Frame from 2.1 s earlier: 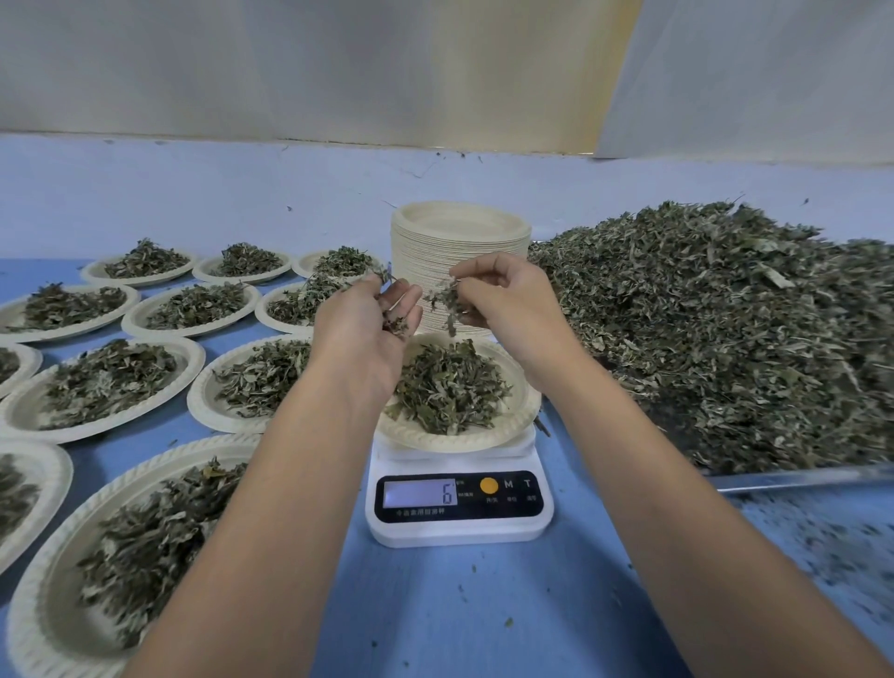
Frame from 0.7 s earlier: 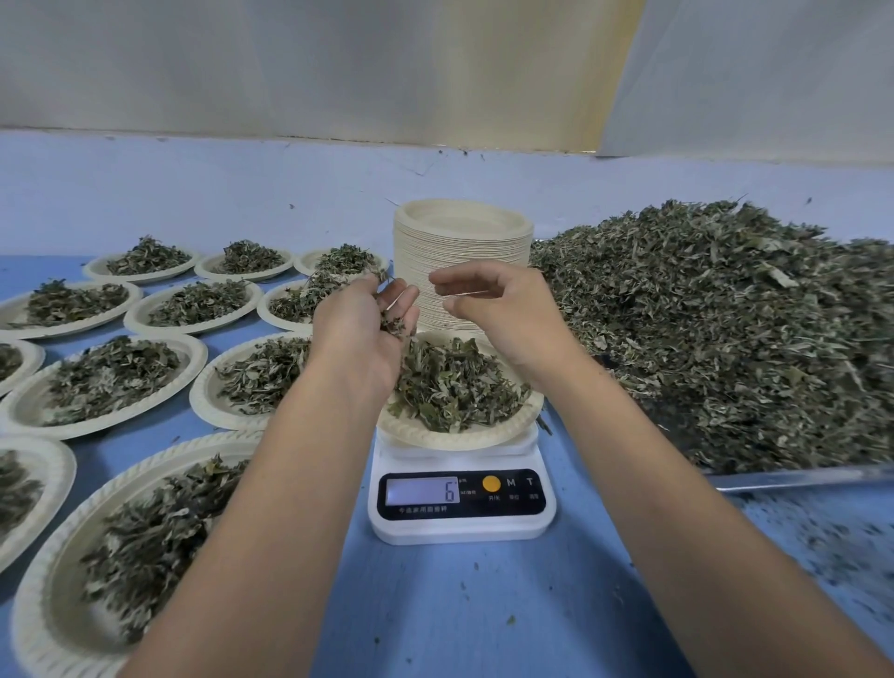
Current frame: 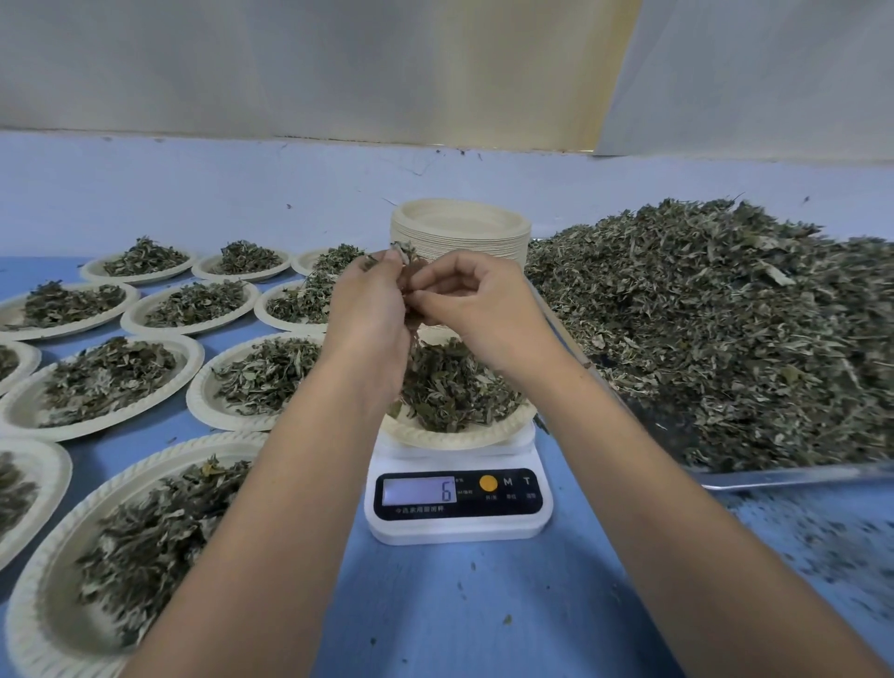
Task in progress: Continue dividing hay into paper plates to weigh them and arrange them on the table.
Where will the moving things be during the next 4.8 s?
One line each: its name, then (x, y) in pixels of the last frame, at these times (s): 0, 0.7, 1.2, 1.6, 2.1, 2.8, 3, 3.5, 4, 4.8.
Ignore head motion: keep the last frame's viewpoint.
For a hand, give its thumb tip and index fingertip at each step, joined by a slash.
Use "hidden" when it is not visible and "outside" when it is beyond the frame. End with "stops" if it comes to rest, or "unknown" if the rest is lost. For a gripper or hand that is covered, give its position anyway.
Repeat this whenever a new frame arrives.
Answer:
small handful of hay: (404, 266) (407, 263) (427, 268) (398, 286) (421, 289) (440, 295) (438, 298) (511, 301) (648, 323) hidden
left hand: (395, 256)/(410, 256) (405, 259)/(415, 253) (418, 269)/(438, 263) (398, 269)/(418, 264) (419, 266)/(443, 260) (409, 274)/(426, 266) (418, 281)/(443, 271) (509, 283)/(528, 272) (649, 328)/(669, 333) (655, 323)/(617, 313)
right hand: (410, 304)/(411, 289) (411, 284)/(416, 252) (438, 270)/(446, 259) (455, 272)/(448, 280) (409, 301)/(401, 259) (435, 285)/(428, 282) (430, 284)/(425, 288) (500, 278)/(501, 289) (651, 320)/(647, 332) (668, 326)/(644, 314)

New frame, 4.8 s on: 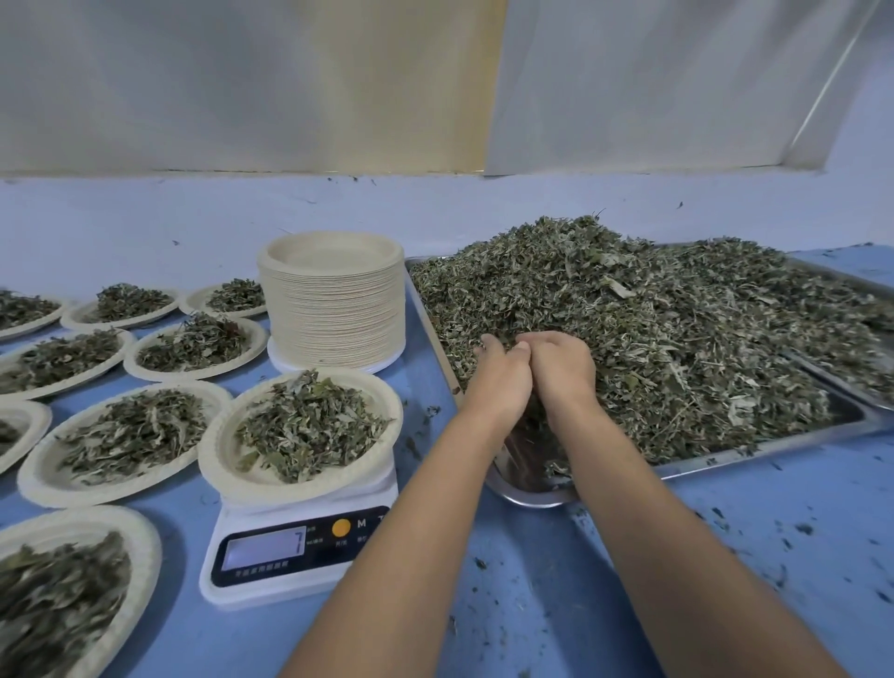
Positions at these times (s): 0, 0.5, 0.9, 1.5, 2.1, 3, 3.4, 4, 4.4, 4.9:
paper plate with hay: (302, 435) (302, 435) (302, 435) (281, 418) outside outside outside outside outside outside
left hand: (517, 343)/(491, 333) (409, 329)/(431, 322) (162, 397)/(169, 333) (203, 410)/(196, 371) outside outside outside outside outside outside/(32, 272)
right hand: (533, 343)/(514, 333) (455, 298)/(426, 291) (384, 348)/(370, 334) (355, 346)/(337, 324) (76, 299)/(60, 300) outside outside outside outside (67, 282)/(47, 286)

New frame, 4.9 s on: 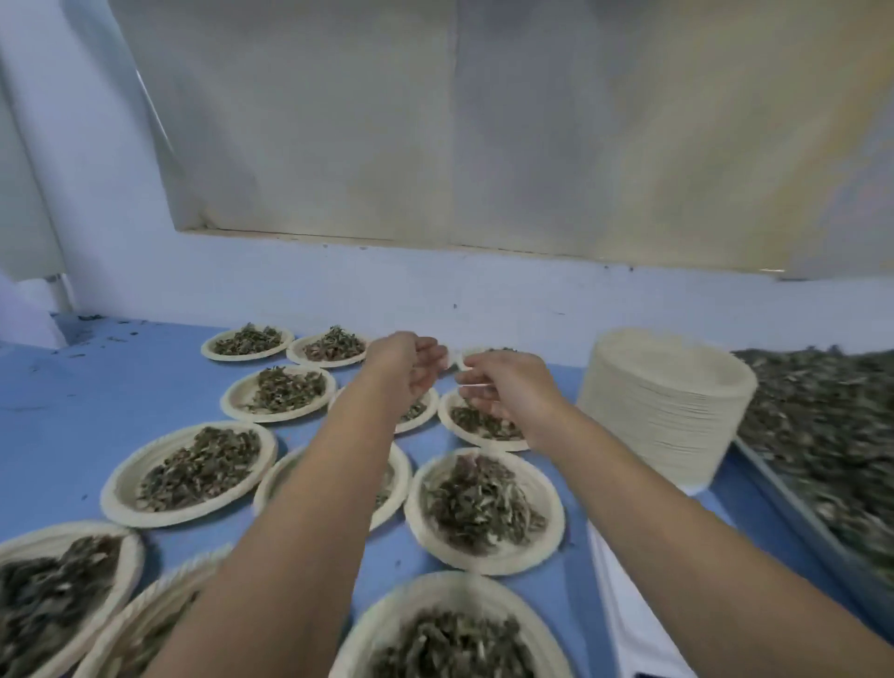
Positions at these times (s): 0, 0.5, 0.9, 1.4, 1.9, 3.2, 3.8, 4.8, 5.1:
paper plate with hay: (675, 363) (675, 363) (675, 359) (680, 358) (677, 359) (710, 581) stops
left hand: (417, 347)/(440, 346) (566, 375)/(578, 361) (572, 388)/(575, 374) (578, 395)/(581, 381) (586, 368)/(599, 394) (564, 485)/(559, 511) (858, 510)/outside (824, 484)/outside (791, 454)/(853, 471)
right hand: (472, 361)/(460, 363) (671, 375)/(648, 363) (666, 380)/(646, 382) (681, 387)/(640, 363) (659, 428)/(633, 395) (825, 508)/(791, 520) (882, 551)/(874, 566) (795, 511)/(809, 480) (772, 470)/(767, 441)

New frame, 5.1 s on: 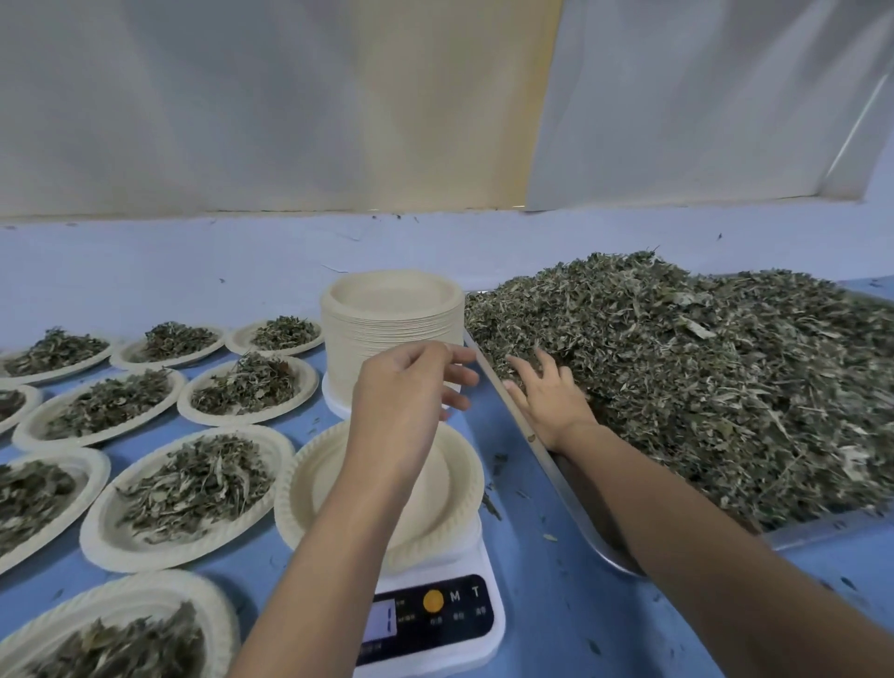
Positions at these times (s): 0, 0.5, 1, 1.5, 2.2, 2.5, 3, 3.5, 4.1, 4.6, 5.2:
handful of hay: hidden hidden hidden (540, 385) (398, 362) (342, 419) (361, 442) (330, 420) (323, 415) (333, 423) (327, 424)
left hand: (441, 353)/(480, 356) (446, 362)/(479, 366) (448, 365)/(483, 371) (452, 368)/(486, 373) (302, 381)/(320, 377) (310, 371)/(351, 383) (354, 415)/(368, 401) (316, 402)/(317, 384) (318, 399)/(322, 385) (331, 398)/(341, 379) (319, 397)/(329, 385)
right hand: (508, 377)/(510, 353) (508, 380)/(512, 380) (513, 393)/(508, 385) (538, 358)/(537, 366) (394, 309)/(378, 326) (316, 399)/(312, 408) (346, 411)/(339, 368) (382, 412)/(372, 367) (404, 420)/(374, 401) (328, 425)/(323, 387) (379, 387)/(384, 389)

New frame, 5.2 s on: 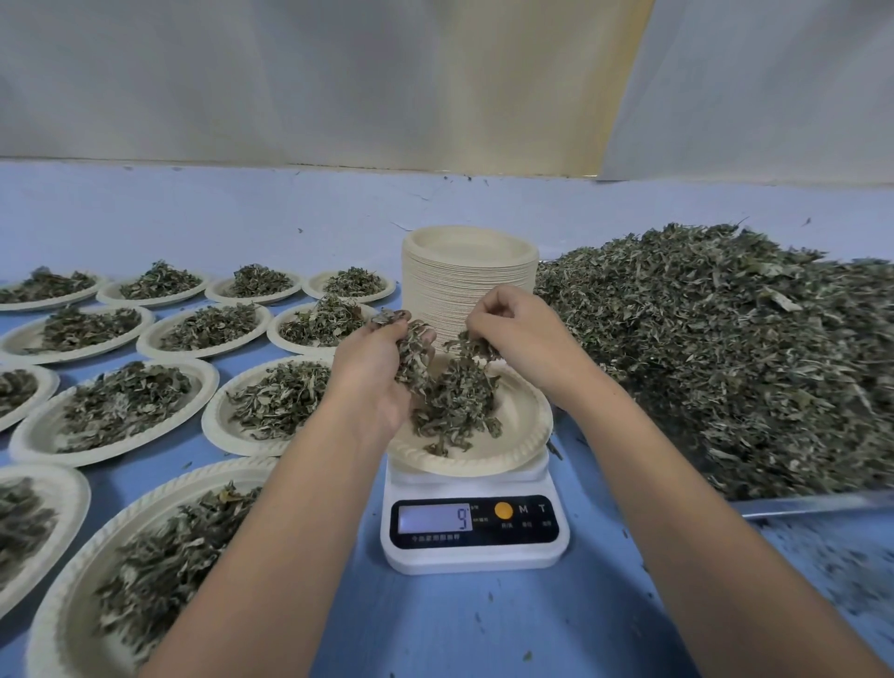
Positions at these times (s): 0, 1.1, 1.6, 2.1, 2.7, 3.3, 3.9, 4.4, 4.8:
handful of hay: (412, 352) (404, 345) (416, 335) (402, 346) (400, 350) (404, 317) (387, 299) (397, 303) (405, 298)
left hand: (406, 327)/(416, 316) (392, 317)/(405, 311) (415, 309)/(430, 296) (397, 307)/(410, 301) (393, 310)/(408, 304) (407, 296)/(422, 288) (395, 295)/(415, 290) (412, 305)/(434, 301) (421, 302)/(443, 298)
right hand: (463, 321)/(467, 325) (446, 324)/(439, 320) (419, 335)/(413, 311) (468, 312)/(464, 303) (461, 333)/(439, 316) (410, 341)/(407, 316) (453, 319)/(440, 308) (459, 326)/(458, 345) (460, 319)/(444, 326)

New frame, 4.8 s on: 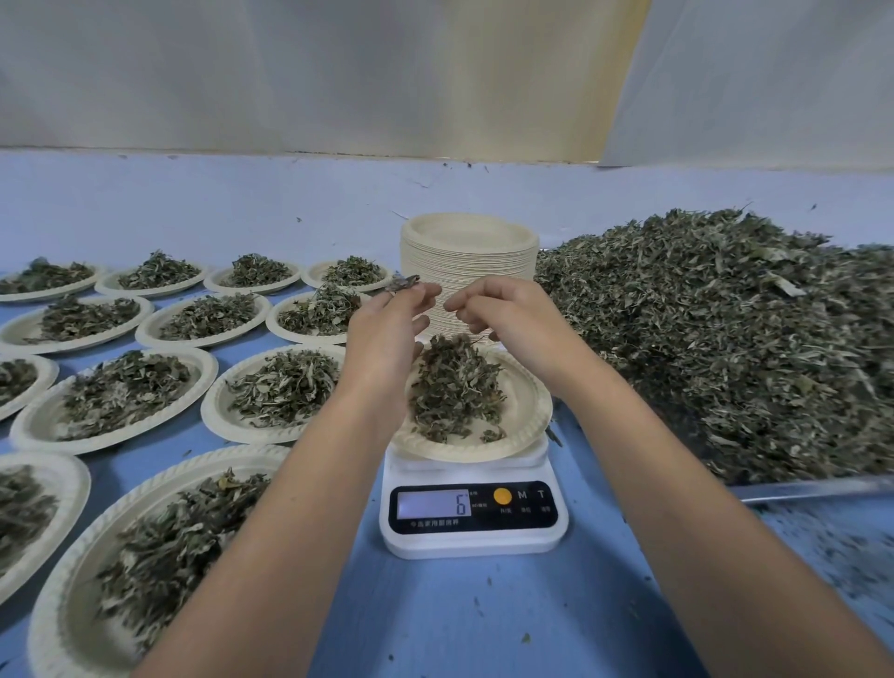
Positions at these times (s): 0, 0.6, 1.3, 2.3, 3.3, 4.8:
paper plate with hay: (465, 404) (465, 404) (465, 404) (465, 404) (268, 304) hidden
handful of hay: (402, 284) (425, 292) hidden hidden hidden hidden
left hand: (418, 288)/(441, 284) (443, 295)/(458, 284) (458, 308)/(464, 289) (350, 325)/(367, 330) (198, 315)/(195, 281) unknown
right hand: (458, 305)/(442, 312) (462, 305)/(449, 314) (481, 295)/(462, 300) (529, 326)/(517, 311) (354, 304)/(349, 315) (89, 293)/(76, 295)

